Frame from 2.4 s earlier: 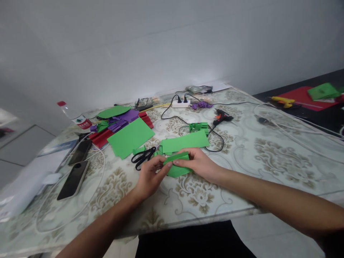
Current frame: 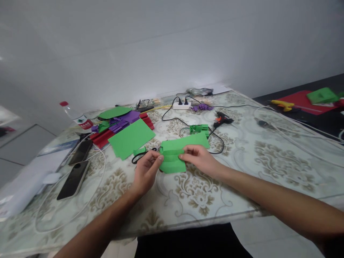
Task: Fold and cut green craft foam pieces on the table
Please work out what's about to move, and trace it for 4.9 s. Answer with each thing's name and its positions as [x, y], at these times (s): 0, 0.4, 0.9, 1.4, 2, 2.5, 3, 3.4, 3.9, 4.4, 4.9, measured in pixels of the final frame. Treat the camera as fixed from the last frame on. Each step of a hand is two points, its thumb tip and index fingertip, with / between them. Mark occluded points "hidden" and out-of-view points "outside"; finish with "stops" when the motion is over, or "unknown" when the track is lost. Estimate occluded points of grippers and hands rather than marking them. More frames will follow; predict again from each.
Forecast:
small creased green craft sheet: [173, 161] [181, 173] [171, 164] [177, 165] [174, 171] [173, 165] [172, 164] [172, 161] [170, 166] [171, 161] [173, 163]
left hand: [164, 157]/[162, 162] [172, 166]/[172, 170] [163, 155]/[160, 161] [173, 164]/[168, 160] [170, 163]/[171, 156] [169, 162]/[169, 154] [169, 159]/[165, 152] [168, 159]/[165, 153] [168, 160]/[167, 155] [168, 159]/[166, 154] [168, 161]/[168, 157]
right hand: [177, 157]/[182, 159] [174, 166]/[177, 168] [177, 159]/[182, 159] [176, 159]/[175, 152] [174, 163]/[176, 164] [177, 159]/[176, 152] [178, 158]/[176, 152] [177, 156]/[181, 152] [174, 161]/[179, 157] [175, 157]/[177, 152] [176, 157]/[177, 154]

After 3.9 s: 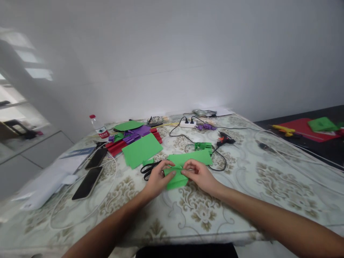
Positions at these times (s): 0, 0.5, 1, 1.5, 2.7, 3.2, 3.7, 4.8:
small creased green craft sheet: [176, 177] [177, 173] [178, 175] [179, 174] [179, 178] [187, 179] [187, 172] hidden
left hand: [174, 171]/[174, 166] [174, 170]/[173, 166] [174, 172]/[175, 169] [174, 174]/[175, 172] [174, 175]/[167, 181] [167, 174]/[161, 179] [168, 179]/[169, 184] [167, 175]/[166, 178]
right hand: [180, 171]/[185, 169] [181, 168]/[183, 165] [182, 169]/[183, 167] [182, 167]/[181, 165] [185, 173]/[187, 169] [188, 168]/[189, 168] [188, 164]/[190, 165] unknown

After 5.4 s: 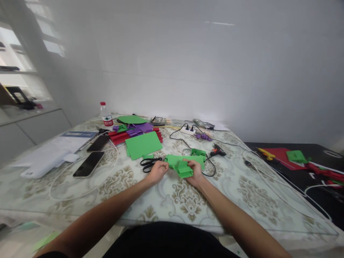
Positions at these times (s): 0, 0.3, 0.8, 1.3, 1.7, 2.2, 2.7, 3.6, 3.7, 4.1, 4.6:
small creased green craft sheet: [184, 169] [182, 171] [177, 165] [168, 168] [168, 168] [171, 166] [171, 165] [171, 166] [171, 167] stops
left hand: [165, 170]/[163, 173] [166, 170]/[163, 173] [163, 167]/[162, 170] [165, 159]/[165, 155] [167, 164]/[168, 161] [168, 161]/[171, 161] [167, 162]/[170, 164] [170, 163]/[169, 163] [170, 163]/[168, 163] [170, 161]/[165, 158] [173, 165]/[168, 166]
right hand: [187, 164]/[187, 163] [186, 164]/[186, 163] [182, 164]/[182, 162] [174, 165]/[175, 164] [174, 165]/[174, 163] [179, 162]/[178, 160] [176, 163]/[176, 168] [175, 165]/[177, 165] [175, 165]/[177, 165] [176, 165]/[177, 165] [177, 163]/[179, 162]

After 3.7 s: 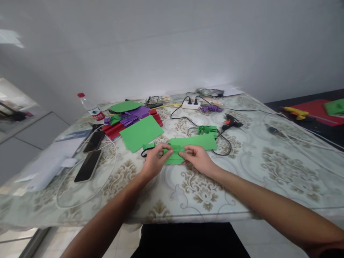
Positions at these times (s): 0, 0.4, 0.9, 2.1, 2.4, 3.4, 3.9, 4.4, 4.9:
small creased green craft sheet: [174, 155] [174, 154] [177, 155] [180, 163] stops
left hand: [172, 151]/[171, 150] [171, 149]/[166, 146] [176, 154]/[170, 154] [178, 154]/[174, 159] [178, 155]/[174, 159] [177, 154]/[172, 160] stops

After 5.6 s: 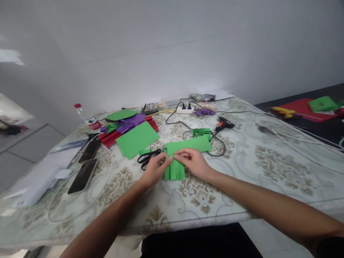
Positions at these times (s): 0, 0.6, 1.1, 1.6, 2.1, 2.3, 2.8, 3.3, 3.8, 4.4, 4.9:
small creased green craft sheet: [175, 168] [174, 168] [174, 168] [175, 169] [175, 170] [175, 169] [178, 159] [176, 161] [178, 157] [172, 154] [173, 154]
left hand: [173, 158]/[167, 165] [172, 158]/[168, 165] [172, 159]/[168, 165] [171, 157]/[169, 162] [168, 156]/[168, 163] [168, 156]/[167, 162] [177, 152]/[174, 157] [174, 155]/[170, 161] [176, 158]/[171, 161] [171, 149]/[166, 155] [169, 148]/[162, 156]
right hand: [174, 157]/[174, 156] [173, 159]/[173, 156] [173, 160]/[173, 156] [173, 161]/[173, 157] [173, 163]/[172, 158] [173, 162]/[172, 157] [177, 151]/[179, 148] [175, 154]/[177, 157] [177, 148]/[181, 152] [173, 154]/[186, 157] [175, 152]/[188, 157]

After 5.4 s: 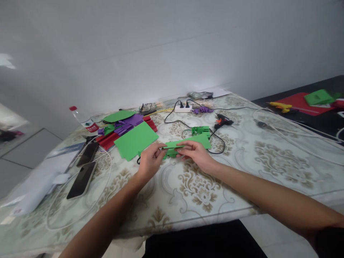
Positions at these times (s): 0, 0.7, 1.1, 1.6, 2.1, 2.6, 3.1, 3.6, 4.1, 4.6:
left hand: [165, 150]/[166, 148] [173, 155]/[168, 149] [172, 153]/[168, 152] [173, 153]/[170, 154] [173, 152]/[169, 155] [173, 153]/[167, 153] [175, 155]/[171, 155] [170, 151]/[159, 148] [176, 158]/[168, 147] [176, 157]/[168, 146]
right hand: [177, 150]/[177, 146] [178, 155]/[176, 148] [176, 153]/[176, 151] [176, 151]/[179, 151] [176, 152]/[181, 150] [175, 154]/[182, 145] [175, 155]/[183, 155] [173, 159]/[181, 155] [175, 155]/[180, 151] [174, 156]/[184, 155]

